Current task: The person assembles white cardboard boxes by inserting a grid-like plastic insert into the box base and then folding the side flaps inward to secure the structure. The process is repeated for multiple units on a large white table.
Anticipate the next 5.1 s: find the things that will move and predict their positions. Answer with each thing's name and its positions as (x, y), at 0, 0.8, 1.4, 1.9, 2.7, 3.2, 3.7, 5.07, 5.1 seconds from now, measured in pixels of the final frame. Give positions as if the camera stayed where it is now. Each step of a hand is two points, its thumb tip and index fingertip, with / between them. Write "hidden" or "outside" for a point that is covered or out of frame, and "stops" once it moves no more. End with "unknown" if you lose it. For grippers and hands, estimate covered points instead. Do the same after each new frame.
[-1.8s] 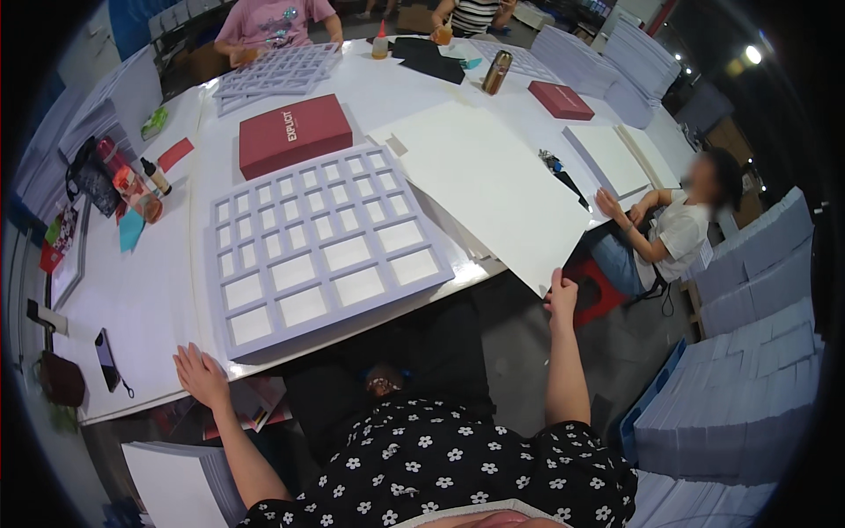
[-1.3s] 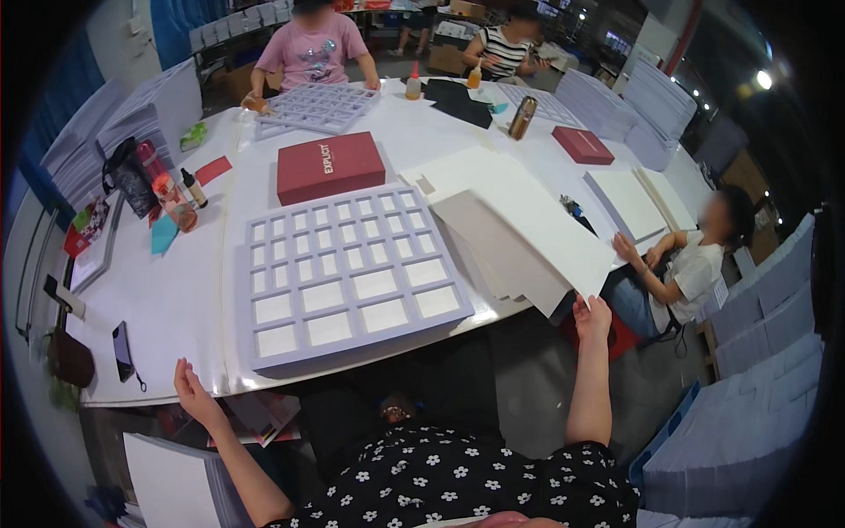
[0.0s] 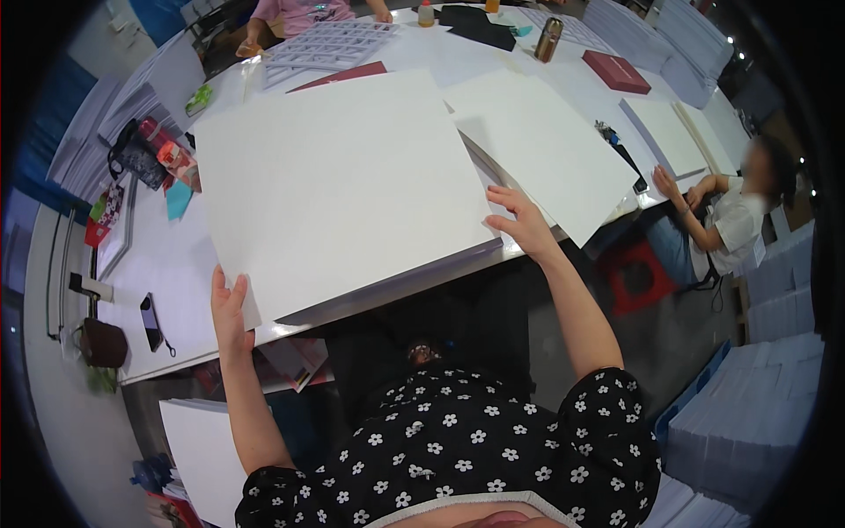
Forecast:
large white cardboard sheet: (343, 185) (352, 193) (356, 193) (351, 197) (346, 202) (345, 212) (349, 206) (364, 210) (368, 205)
right hand: (488, 220)/(487, 193) (488, 232)/(488, 206) (488, 233)/(488, 207) (453, 292)/(448, 248) (412, 314)/(401, 269) (414, 307)/(394, 271) (413, 310)/(393, 273) (442, 191)/(449, 169) (440, 182)/(447, 161)

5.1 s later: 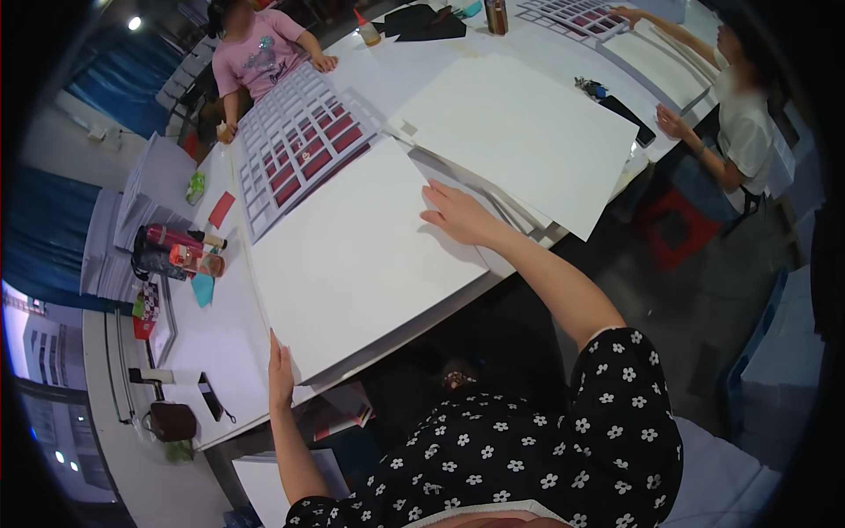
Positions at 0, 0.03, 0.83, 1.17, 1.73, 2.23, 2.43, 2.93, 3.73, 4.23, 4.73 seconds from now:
large white cardboard sheet: (359, 260) (362, 254) (358, 260) (349, 269) (333, 275) (322, 279) (330, 276) (347, 269) (353, 255) (367, 251) (373, 251)
left hand: (284, 347)/(274, 328) (284, 346)/(274, 326) (294, 348)/(280, 326) (300, 342)/(286, 322) (305, 337)/(292, 319) (301, 337)/(297, 314) (303, 342)/(296, 315) (301, 356)/(301, 338) (300, 349)/(293, 333) (266, 263)/(260, 260) (276, 249)/(269, 246)
right hand: (427, 220)/(430, 193) (423, 212)/(427, 185) (396, 167)/(405, 146) (369, 193)/(368, 160) (282, 268)/(271, 244) (346, 360)/(317, 345) (386, 315)/(358, 299) (470, 210)/(469, 182) (448, 165)/(445, 157) (473, 167)/(465, 174) (475, 174)/(467, 179)

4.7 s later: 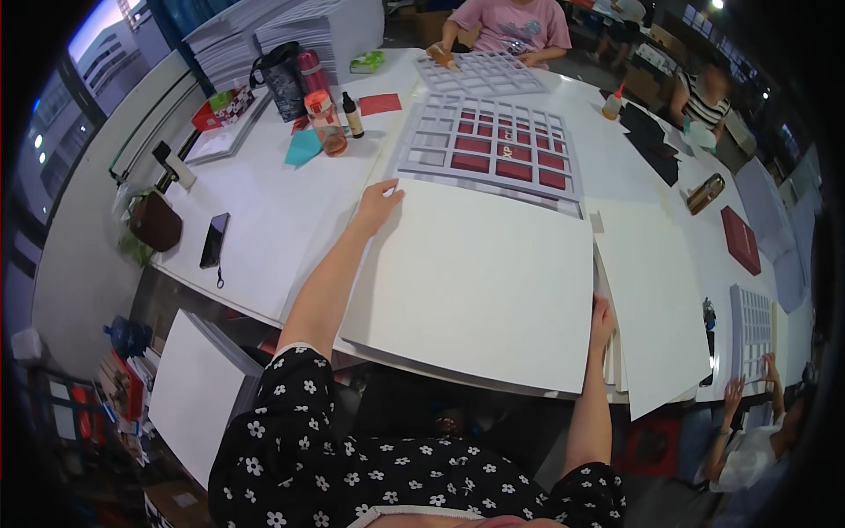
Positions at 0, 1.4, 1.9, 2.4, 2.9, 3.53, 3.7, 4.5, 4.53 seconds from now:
lavender grid insert: (494, 143) (494, 143) (494, 143) (491, 144) (496, 136) (455, 287) (469, 284) (491, 284) (491, 284)
left hand: (402, 193)/(395, 182) (341, 258)/(327, 239) (343, 259)/(329, 242) (341, 264)/(327, 247) (338, 261)/(325, 245) (342, 258)/(328, 240) (344, 257)/(332, 239) (313, 295)/(317, 278) (312, 299)/(317, 280)
right hand: (600, 297)/(588, 292) (599, 284)/(586, 285) (553, 190)/(571, 159) (489, 196)/(477, 145) (495, 189)/(478, 134) (471, 392)/(442, 329) (468, 373)/(448, 310) (562, 406)/(601, 371) (560, 409)/(599, 375)

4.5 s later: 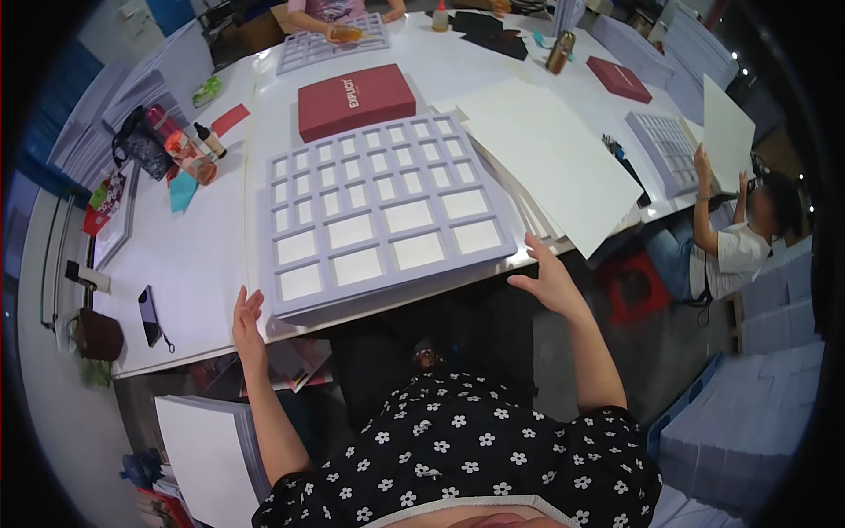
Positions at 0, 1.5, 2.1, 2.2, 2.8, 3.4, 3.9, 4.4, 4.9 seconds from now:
right hand: (510, 279)/(529, 234) (517, 239)/(512, 223) (508, 234)/(507, 223) (507, 234)/(505, 223) (504, 235)/(503, 225) (507, 236)/(504, 218) (509, 237)/(508, 216) (514, 234)/(513, 215) (511, 236)/(506, 215)

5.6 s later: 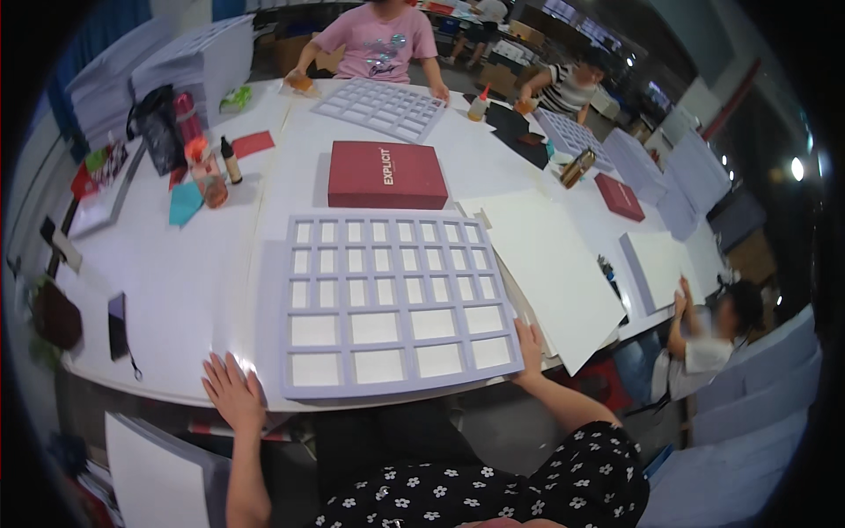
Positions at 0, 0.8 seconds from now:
right hand: (502, 349)/(509, 324) (537, 350)/(550, 334)

